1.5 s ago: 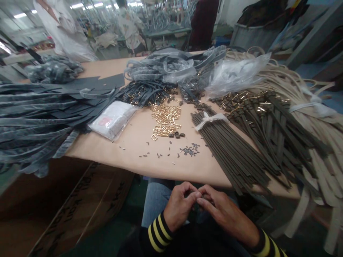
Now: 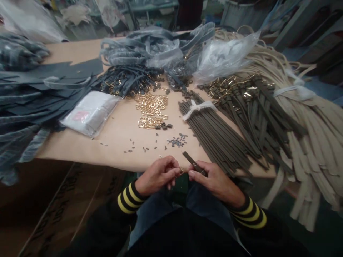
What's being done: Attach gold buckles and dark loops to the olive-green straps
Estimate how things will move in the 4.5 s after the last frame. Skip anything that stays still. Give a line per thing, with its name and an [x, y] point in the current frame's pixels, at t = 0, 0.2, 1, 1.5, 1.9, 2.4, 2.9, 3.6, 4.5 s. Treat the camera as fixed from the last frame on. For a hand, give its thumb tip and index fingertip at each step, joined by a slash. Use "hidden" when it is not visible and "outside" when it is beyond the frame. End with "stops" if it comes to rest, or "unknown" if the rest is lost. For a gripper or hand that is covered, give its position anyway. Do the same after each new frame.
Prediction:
olive-green strap: [192, 161] [199, 173] [202, 182] [200, 184] [199, 183] [200, 202] [197, 198] [190, 191] [189, 190]
gold buckle: [182, 172] [195, 181] [195, 195] [194, 194] [190, 194] [192, 200] [194, 200] stops
dark loop: [197, 168] [205, 180] [208, 189] [206, 191] hidden hidden hidden hidden hidden
left hand: [182, 170]/[177, 172] [200, 183]/[195, 186] [195, 192]/[196, 196] [194, 189]/[195, 197] [189, 188]/[188, 197] [191, 193]/[191, 197] [193, 194]/[200, 203] [194, 192]/[192, 201] [192, 190]/[189, 196]
right hand: [188, 173]/[189, 176] [195, 183]/[200, 190] [199, 194]/[203, 202] [195, 192]/[200, 199] [204, 188]/[205, 197] [202, 204]/[203, 213] [199, 202]/[206, 214] [195, 197]/[195, 196] [196, 201]/[195, 202]

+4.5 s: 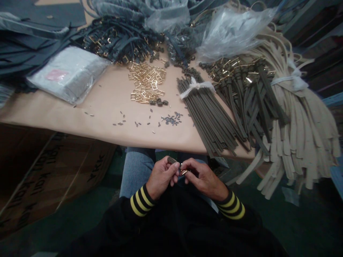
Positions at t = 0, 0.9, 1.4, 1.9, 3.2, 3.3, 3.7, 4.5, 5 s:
olive-green strap: [178, 163] [174, 160] [177, 166] [186, 169] [188, 175] [188, 176] [185, 178] [179, 177] [179, 180]
gold buckle: [183, 171] [183, 171] [185, 168] [188, 170] [181, 175] [180, 177] [180, 179] [176, 176] [175, 178]
left hand: [181, 163]/[177, 168] [182, 164]/[177, 168] [180, 167]/[181, 169] [180, 172]/[190, 171] [182, 177]/[178, 172] [181, 179]/[178, 173] [179, 182]/[175, 176] [181, 178]/[173, 174] [183, 179]/[176, 176]
right hand: [183, 173]/[182, 173] [185, 171]/[182, 171] [182, 167]/[185, 166] [185, 169]/[185, 171] [183, 178]/[182, 180] [182, 179]/[181, 181] [182, 180]/[183, 179] [179, 179]/[180, 179] [178, 182]/[181, 181]

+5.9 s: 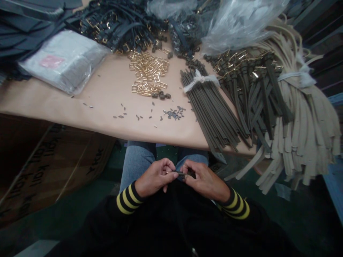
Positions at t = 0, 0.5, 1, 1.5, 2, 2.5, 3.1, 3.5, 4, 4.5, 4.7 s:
olive-green strap: [183, 176] [180, 171] [174, 165] [179, 156] [179, 153] [181, 155] [180, 154] [180, 153] [179, 160] [182, 164] [182, 162]
gold buckle: [174, 173] [168, 169] [163, 165] [156, 159] [157, 157] hidden hidden hidden [167, 159] [171, 163] [169, 161]
dark loop: [168, 96] [168, 96] [168, 96] [168, 96] [167, 97] [165, 98] [164, 97] [165, 104] [178, 162] [179, 163] [177, 161]
left hand: [181, 175]/[175, 172] [177, 172]/[174, 172] [174, 165]/[169, 167] [167, 155]/[164, 162] [168, 153]/[165, 158] [171, 156]/[167, 162] [169, 153]/[166, 158] [170, 154]/[167, 159] [173, 157]/[170, 163] [177, 162]/[174, 166] [174, 160]/[173, 165]
right hand: [187, 177]/[185, 178] [184, 173]/[182, 174] [174, 165]/[176, 170] [173, 109]/[171, 113] [167, 99]/[169, 101] [167, 98]/[167, 101] [165, 101]/[165, 100] [168, 103]/[166, 104] [183, 161]/[177, 163] [181, 164]/[178, 163] [180, 163]/[175, 160]

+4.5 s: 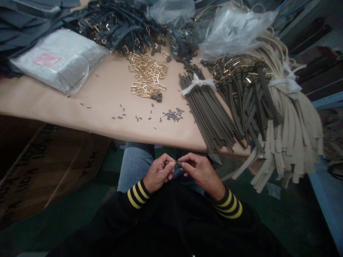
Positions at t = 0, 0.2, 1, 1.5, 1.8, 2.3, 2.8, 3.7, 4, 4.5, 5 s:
olive-green strap: [181, 164] [181, 163] [177, 163] [182, 160] [181, 166] [176, 169] [177, 167] [179, 171] [181, 170] [184, 173] [179, 173]
gold buckle: [170, 163] [168, 162] [169, 163] [163, 160] [166, 162] [170, 169] [173, 167] [169, 169] [169, 169] [172, 170] hidden
dark loop: hidden hidden hidden [187, 158] hidden hidden hidden [178, 170] [179, 170] [183, 171] hidden
dark loop: [178, 164] [176, 162] [175, 163] [172, 160] [175, 164] [174, 168] [175, 169] [175, 170] [176, 170] [180, 171] hidden
left hand: [176, 163]/[173, 167] [174, 161]/[172, 166] [174, 162]/[174, 161] [171, 158]/[168, 158] [174, 162]/[172, 162] [171, 159]/[170, 165] [176, 171]/[178, 167] [174, 170]/[177, 168] [176, 169]/[176, 172] [178, 170]/[177, 174] [176, 167]/[176, 173]
right hand: [181, 164]/[178, 164] [179, 164]/[175, 161] [176, 163]/[177, 163] [193, 162]/[190, 153] [182, 171]/[180, 167] [176, 168]/[178, 169] [179, 168]/[181, 167] [183, 173]/[181, 173] [181, 172]/[180, 170] [187, 175]/[190, 183] [182, 173]/[187, 181]

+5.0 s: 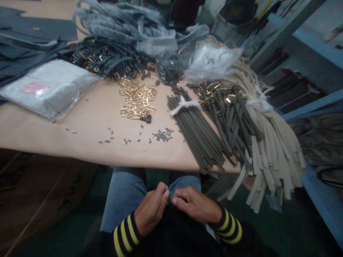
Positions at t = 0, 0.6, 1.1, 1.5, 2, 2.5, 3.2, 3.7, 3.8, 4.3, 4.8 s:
olive-green strap: [173, 198] [237, 113] [228, 101] stops
olive-green strap: hidden hidden hidden [220, 124] [169, 185] [163, 187] [171, 190] [167, 193] [167, 191] [168, 183] [165, 175]
left hand: [168, 192]/[168, 200] [156, 140]/[157, 135] [158, 139]/[159, 137] [156, 140]/[157, 137] [157, 168]/[156, 182] [143, 168]/[137, 178] [157, 170]/[161, 177] [167, 177]/[164, 192] [167, 177]/[166, 192] [166, 186]/[171, 184] [165, 183]/[167, 186]
right hand: [174, 199]/[181, 208] [236, 104]/[234, 110] [202, 113]/[202, 115] [219, 119]/[218, 122] [176, 196]/[178, 196] [180, 200]/[177, 198] [180, 197]/[187, 212] [167, 195]/[168, 196] [168, 196]/[168, 197] [169, 184]/[169, 186] [167, 181]/[165, 183]

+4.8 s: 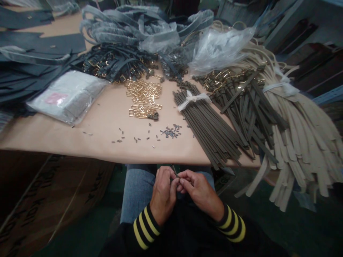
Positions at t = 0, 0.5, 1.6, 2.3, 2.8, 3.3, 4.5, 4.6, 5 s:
olive-green strap: [176, 172] [175, 175] [180, 163] [181, 151] [183, 157] [178, 166] [170, 146] [171, 143] [171, 140]
dark loop: hidden hidden hidden [157, 116] [173, 153] [181, 169] [171, 147] hidden hidden
left hand: [176, 180]/[178, 183] [165, 171]/[168, 175] [165, 151]/[167, 152] [156, 119]/[158, 121] [175, 155]/[171, 156] [178, 168]/[175, 162] [170, 137]/[169, 149] [168, 132]/[167, 142] [159, 106]/[159, 110]
right hand: [178, 179]/[176, 180] [179, 181]/[178, 180] [180, 166]/[184, 173] [181, 154]/[183, 159] [186, 161]/[188, 169] [182, 172]/[184, 177] [171, 148]/[173, 158] [173, 146]/[174, 157] [174, 142]/[175, 152]

